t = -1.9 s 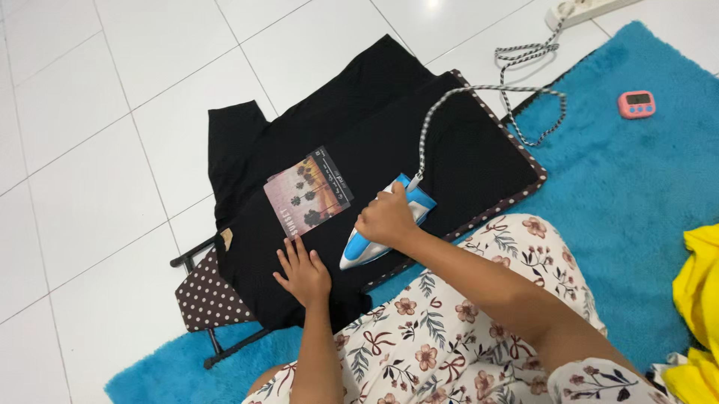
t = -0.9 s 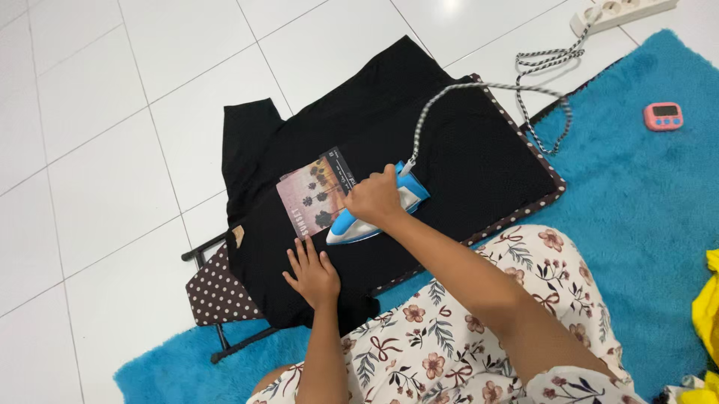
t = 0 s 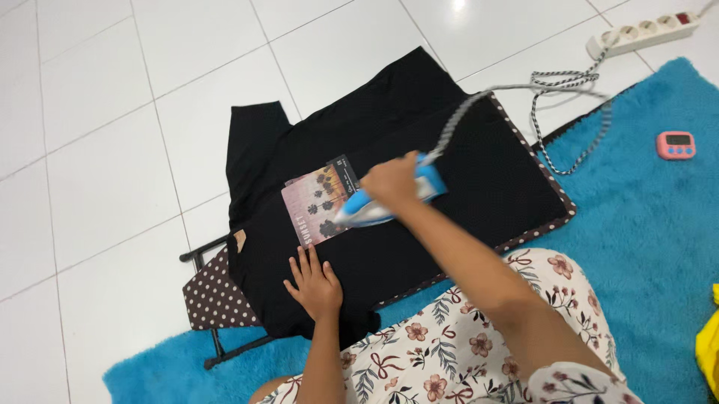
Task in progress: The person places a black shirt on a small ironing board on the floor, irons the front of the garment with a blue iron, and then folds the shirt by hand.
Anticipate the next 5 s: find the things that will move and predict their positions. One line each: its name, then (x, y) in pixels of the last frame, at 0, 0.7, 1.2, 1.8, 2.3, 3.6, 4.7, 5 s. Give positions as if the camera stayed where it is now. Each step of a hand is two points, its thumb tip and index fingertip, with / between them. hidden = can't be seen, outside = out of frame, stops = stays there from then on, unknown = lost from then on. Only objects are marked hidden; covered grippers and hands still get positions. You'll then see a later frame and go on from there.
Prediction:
blue and white iron: (391, 196) (495, 139) (360, 182) (499, 122) (376, 191) (528, 188) (547, 191) (462, 218)
right hand: (370, 180)/(378, 185) (498, 104)/(508, 116) (328, 167)/(342, 172) (504, 89)/(517, 98) (360, 171)/(374, 182) (532, 160)/(540, 167) (551, 160)/(559, 172) (446, 195)/(461, 203)

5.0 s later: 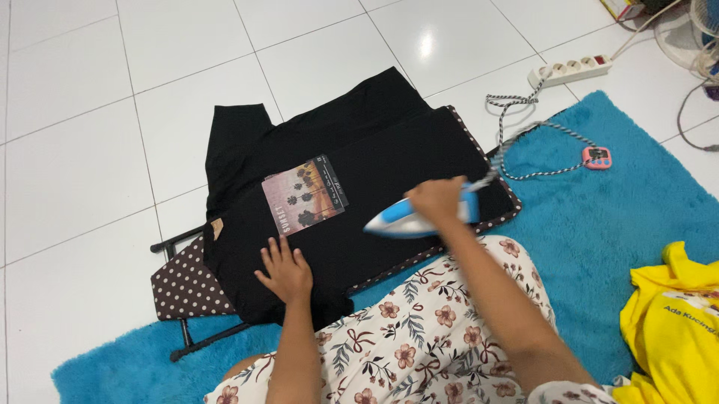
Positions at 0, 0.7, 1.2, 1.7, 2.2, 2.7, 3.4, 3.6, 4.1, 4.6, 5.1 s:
blue and white iron: (424, 214) (463, 172) (332, 208) (440, 155) (327, 191) (438, 134) (310, 168) (359, 145) (414, 139) (257, 188) (359, 176)
left hand: (297, 251)/(281, 236) (255, 248)/(241, 229) (250, 246)/(235, 227) (249, 247)/(234, 228) (247, 249)/(233, 229) (248, 247)/(234, 229) (245, 253)/(230, 234) (246, 253)/(231, 233) (246, 252)/(230, 233) (246, 257)/(230, 237) (246, 269)/(222, 251)
right hand: (411, 192)/(423, 201) (469, 146)/(476, 157) (320, 188)/(332, 195) (445, 122)/(455, 134) (317, 168)/(329, 184) (437, 104)/(450, 110) (301, 142)/(317, 155) (351, 117)/(366, 128) (412, 109)/(424, 114) (233, 164)/(257, 174) (345, 149)/(361, 153)

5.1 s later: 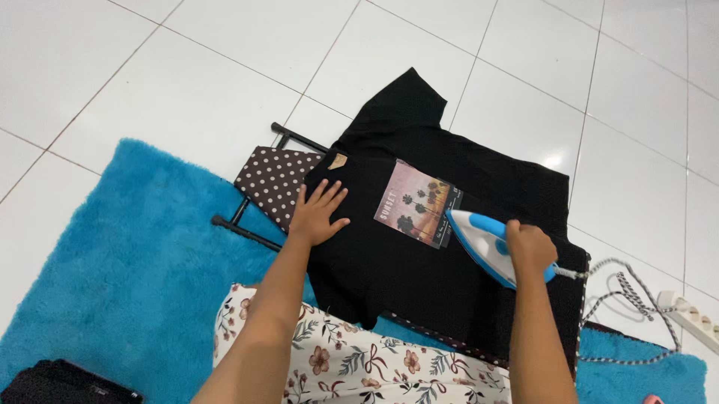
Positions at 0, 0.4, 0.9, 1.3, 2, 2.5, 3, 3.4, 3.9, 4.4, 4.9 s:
blue and white iron: (497, 246) (398, 211) (458, 258) (383, 233) (424, 275) (312, 230) (437, 291) (363, 239) (378, 244) (418, 294) (380, 280)
left hand: (347, 220)/(344, 188) (310, 228)/(303, 193) (305, 227)/(298, 192) (298, 231)/(285, 190) (292, 243)/(284, 235) (290, 247)/(286, 247) (287, 237)/(275, 231) (281, 236)/(277, 231) (293, 232)/(282, 220) (320, 234)/(323, 226) (314, 223)/(318, 209)
right hand: (514, 220)/(516, 232) (408, 183)/(413, 193) (479, 234)/(484, 244) (392, 204)/(400, 217) (436, 248)/(445, 257) (314, 197)/(327, 210) (451, 269)/(460, 280) (362, 219)/(377, 217) (374, 228)/(391, 217) (420, 280)/(432, 271) (376, 268)/(389, 258)

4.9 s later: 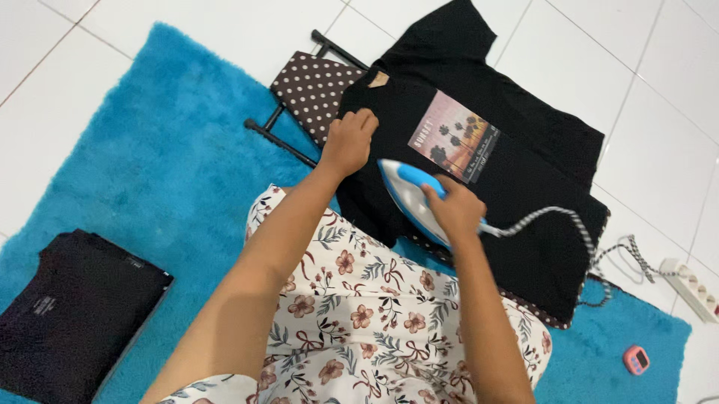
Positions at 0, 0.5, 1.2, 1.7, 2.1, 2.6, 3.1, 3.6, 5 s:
blue and white iron: (425, 202) (531, 253) (487, 162) (522, 169) (459, 105) (600, 219) (510, 181) (585, 260) (535, 281)
left hand: (368, 136)/(375, 121) (426, 198)/(405, 139) (425, 199)/(398, 137) (423, 142)/(395, 106) (424, 142)/(398, 105) (422, 140)/(399, 104) (422, 139)/(399, 102) (424, 139)/(401, 101) (414, 228)/(420, 227)
right hand: (424, 189)/(435, 182) (543, 238)/(553, 236) (493, 146)/(507, 142) (531, 151)/(541, 148) (460, 83)/(471, 79) (622, 203)/(632, 210) (519, 165)/(526, 164) (607, 248)/(613, 254) (537, 279)/(546, 268)

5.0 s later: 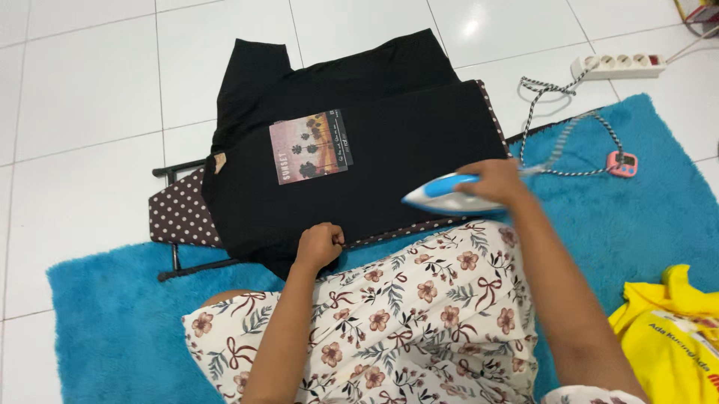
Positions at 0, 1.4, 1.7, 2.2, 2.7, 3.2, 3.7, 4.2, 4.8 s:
blue and white iron: (461, 194) (405, 178) (491, 160) (332, 153) (479, 133) (388, 138) (346, 140) (388, 162) (306, 178)
left hand: (336, 246)/(339, 242) (347, 239)/(297, 210) (345, 244)/(300, 211) (342, 247)/(299, 208) (340, 249)/(298, 212) (339, 247)/(297, 209) (338, 248)/(297, 209) (334, 254)/(294, 212) (252, 238)/(235, 226)
right hand: (457, 192)/(461, 176) (388, 177)/(393, 161) (488, 146)/(499, 136) (308, 149)/(313, 134) (474, 108)/(492, 104) (370, 126)/(378, 117) (323, 134)/(331, 120) (372, 151)/(378, 141) (285, 176)/(293, 159)

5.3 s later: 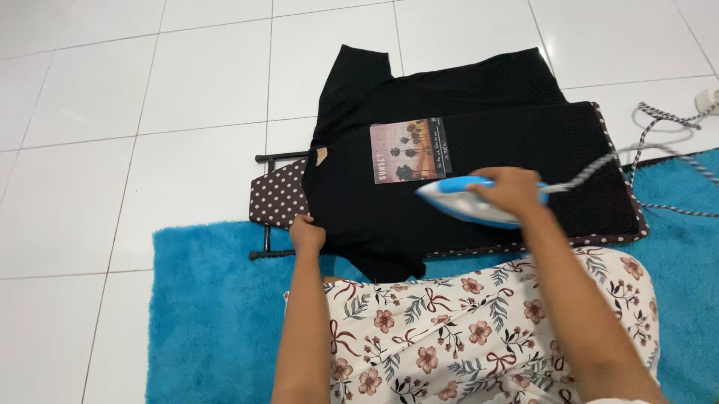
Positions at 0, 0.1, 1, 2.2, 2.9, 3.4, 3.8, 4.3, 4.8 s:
blue and white iron: (481, 200) (433, 203) (587, 200) (609, 192) (577, 171) (566, 171) (603, 144) (471, 144) (584, 132)
black t-shirt with sunset print: (452, 155) (452, 155) (448, 150) (436, 159) (427, 160) (409, 161) (410, 153) stops
left hand: (314, 231)/(310, 220) (314, 231)/(309, 221) (414, 244)/(413, 228) (477, 259)/(474, 240) (593, 246)/(606, 238) (640, 245)/(637, 238) (548, 180)/(543, 176) (421, 151)/(403, 132) (419, 153)/(402, 134)
right hand: (469, 190)/(474, 179) (418, 198)/(424, 182) (587, 189)/(596, 177) (605, 180)/(611, 168) (566, 163)/(568, 148) (569, 170)/(557, 149) (603, 125)/(614, 116) (463, 134)/(465, 112) (590, 112)/(599, 109)

